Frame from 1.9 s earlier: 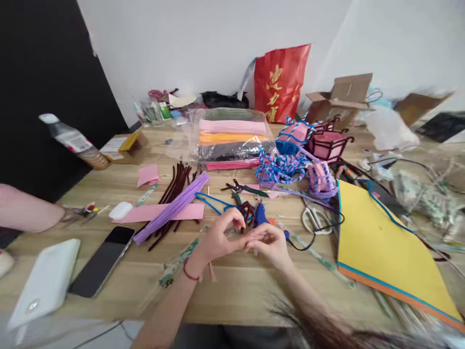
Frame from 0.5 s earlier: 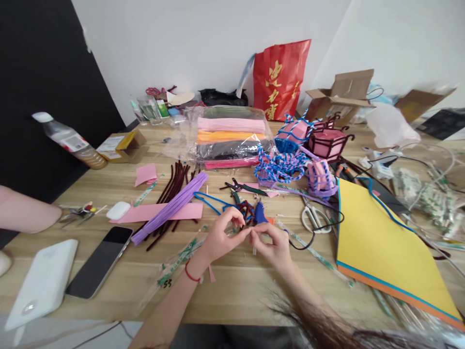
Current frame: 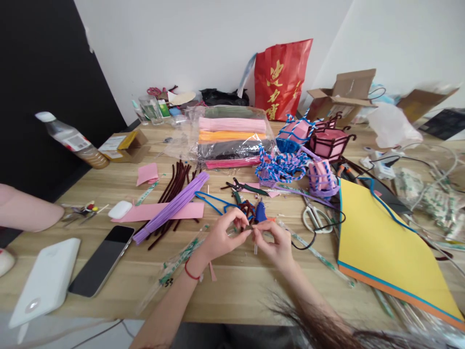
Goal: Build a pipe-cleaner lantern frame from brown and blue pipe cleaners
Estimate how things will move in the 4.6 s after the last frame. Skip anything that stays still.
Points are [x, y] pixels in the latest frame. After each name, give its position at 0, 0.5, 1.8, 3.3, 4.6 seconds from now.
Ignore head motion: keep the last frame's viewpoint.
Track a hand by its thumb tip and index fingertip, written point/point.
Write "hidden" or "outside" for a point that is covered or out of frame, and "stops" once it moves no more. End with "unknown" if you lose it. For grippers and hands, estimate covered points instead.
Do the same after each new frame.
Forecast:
bent blue pipe cleaner: [209, 199] [209, 199] [193, 193] [191, 197] [191, 197]
left hand: [248, 230]/[247, 229] [199, 197]/[204, 206] [200, 202]/[204, 196] [211, 199]/[208, 200] [231, 216]/[229, 213]
right hand: [255, 230]/[254, 232] [288, 216]/[281, 229] [258, 221]/[254, 222] [183, 250]/[191, 270] [230, 223]/[233, 224]

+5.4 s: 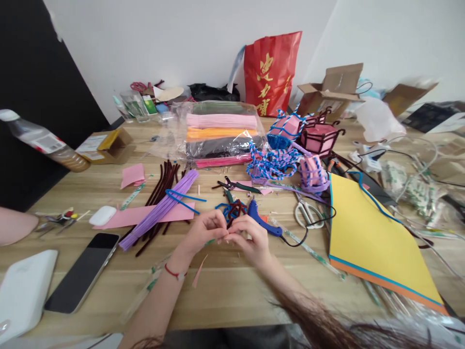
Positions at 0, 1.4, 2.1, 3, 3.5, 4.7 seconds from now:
left hand: [226, 225]/[225, 229] [230, 215]/[229, 213] [228, 215]/[229, 213] [232, 222]/[231, 215] [227, 216]/[226, 216] [227, 218]/[227, 213]
right hand: [226, 238]/[226, 236] [251, 201]/[243, 211] [246, 211]/[238, 218] [247, 214]/[238, 222] [243, 215]/[238, 217] [232, 213]/[230, 220]

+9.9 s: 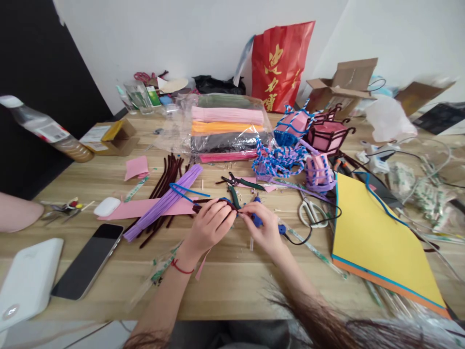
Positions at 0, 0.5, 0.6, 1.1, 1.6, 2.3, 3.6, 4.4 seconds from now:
left hand: [230, 219]/[239, 215] [238, 215]/[232, 208] [238, 215]/[234, 211] [233, 209]/[237, 211] [232, 211]/[236, 212] [232, 213]/[237, 211] [234, 211]/[235, 216] [233, 211]/[234, 212]
right hand: [242, 214]/[238, 215] [249, 220]/[238, 212] [249, 222]/[236, 215] [245, 218]/[236, 213] [241, 216]/[237, 211] stops

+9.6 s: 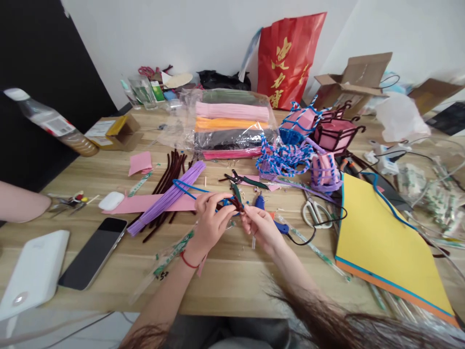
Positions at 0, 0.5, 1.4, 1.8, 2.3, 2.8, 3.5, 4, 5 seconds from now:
brown and blue pipe-cleaner frame: [230, 204] [231, 199] [236, 196] [236, 193] [234, 193] [239, 194] [237, 194] [237, 200] [236, 207]
right hand: [245, 205]/[242, 220] [243, 211]/[241, 211] [242, 213]/[242, 211] [239, 215]/[241, 210] [242, 213]/[243, 212] [243, 211]/[242, 213] [248, 206]/[246, 207] [244, 210]/[242, 213] [242, 207]/[240, 213]

